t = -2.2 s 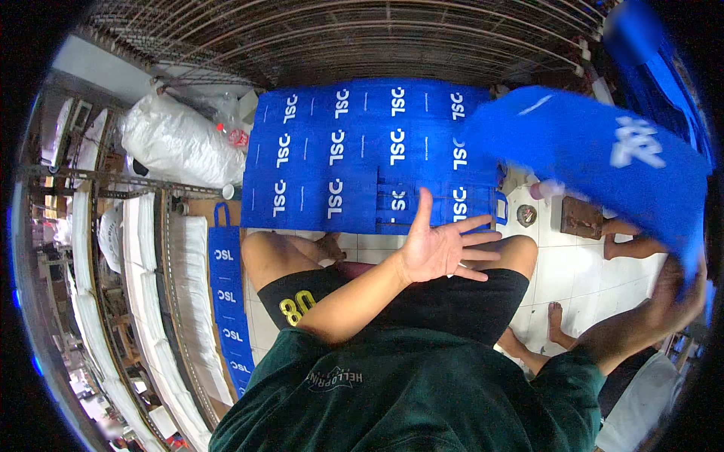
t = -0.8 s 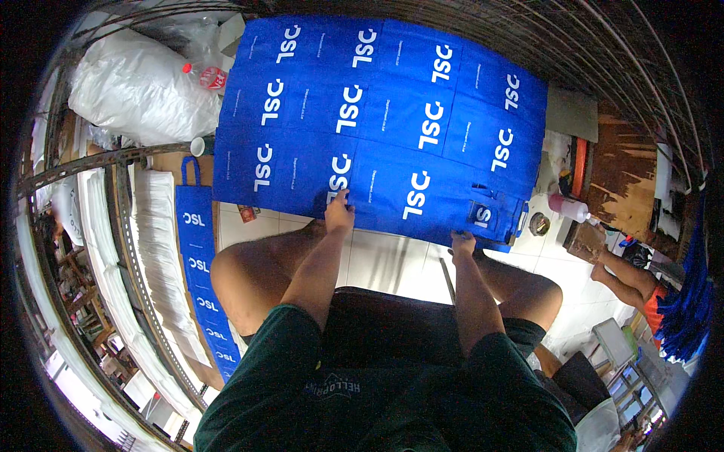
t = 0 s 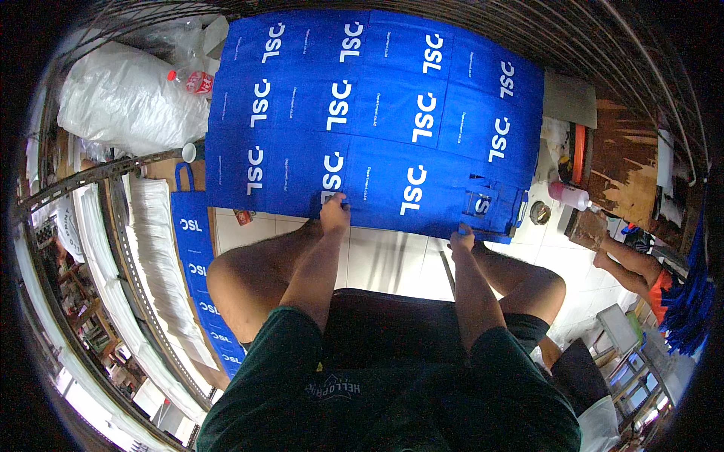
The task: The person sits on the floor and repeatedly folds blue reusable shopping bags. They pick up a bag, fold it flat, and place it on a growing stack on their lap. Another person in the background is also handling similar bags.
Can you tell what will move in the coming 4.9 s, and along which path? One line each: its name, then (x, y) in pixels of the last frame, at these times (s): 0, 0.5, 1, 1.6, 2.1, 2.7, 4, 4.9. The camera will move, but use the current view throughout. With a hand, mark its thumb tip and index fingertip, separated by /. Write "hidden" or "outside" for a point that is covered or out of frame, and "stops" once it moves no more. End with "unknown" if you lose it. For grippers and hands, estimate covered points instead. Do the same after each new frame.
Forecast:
left hand: (346, 206)/(343, 197) (346, 205)/(342, 198) (294, 163)/(282, 160) (422, 334)/(425, 302) (405, 279)/(397, 262) (412, 270)/(397, 252) (409, 274)/(397, 257) (384, 259)/(376, 249)
right hand: (455, 235)/(459, 225) (453, 233)/(459, 222) (469, 226)/(471, 222) (490, 258)/(496, 244) (470, 251)/(475, 237) (538, 279)/(549, 272) (539, 277)/(547, 268) unknown

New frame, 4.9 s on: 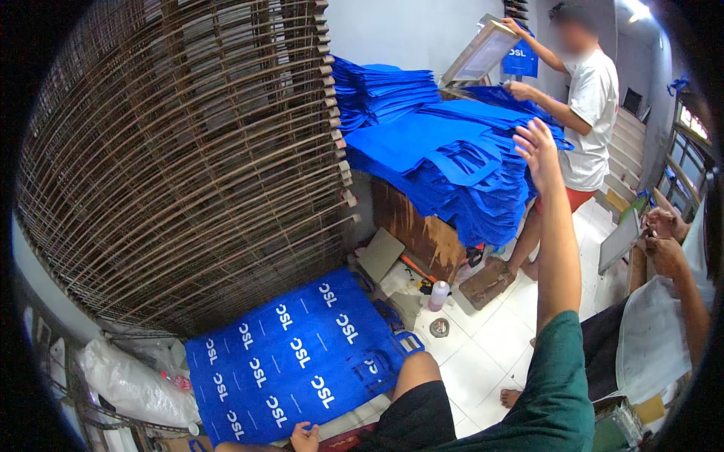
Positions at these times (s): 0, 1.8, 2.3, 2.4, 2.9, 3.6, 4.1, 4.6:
blue DSL tote bag: hidden (411, 277) (350, 387) (361, 384) (383, 370) stops
left hand: (314, 427)/(307, 425) (337, 366)/(404, 360) (291, 410)/(294, 402) (309, 408)/(310, 400) (357, 405)/(343, 394) (354, 407)/(346, 401) stops
right hand: (533, 124)/(532, 120) (568, 276)/(561, 249) (404, 351)/(408, 349) (406, 355)/(404, 343) (430, 353)/(422, 343) (420, 368)/(415, 356) (425, 367)/(419, 355) (418, 365)/(417, 354)

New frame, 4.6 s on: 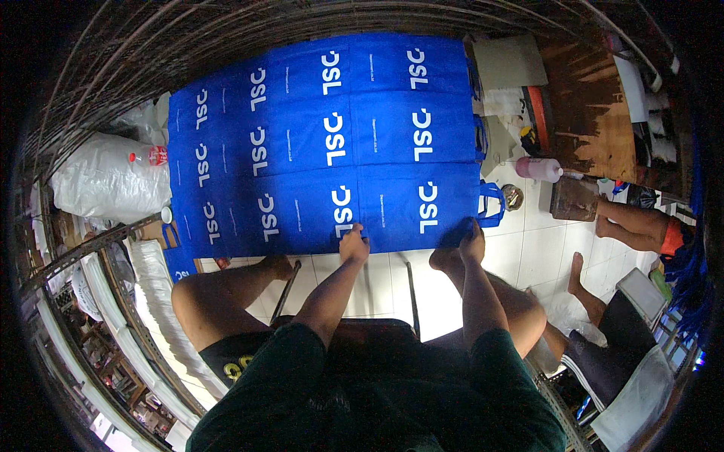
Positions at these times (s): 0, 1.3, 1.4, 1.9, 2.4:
wire drying rack shelf: hidden (306, 150) (308, 149) (303, 151) (304, 174)
left hand: (366, 241)/(359, 228) (320, 233)/(326, 232) (321, 226)/(330, 228) (326, 213)/(327, 218) (307, 279)/(308, 271)
right hand: (469, 235)/(475, 219) (558, 286)/(565, 279) stops

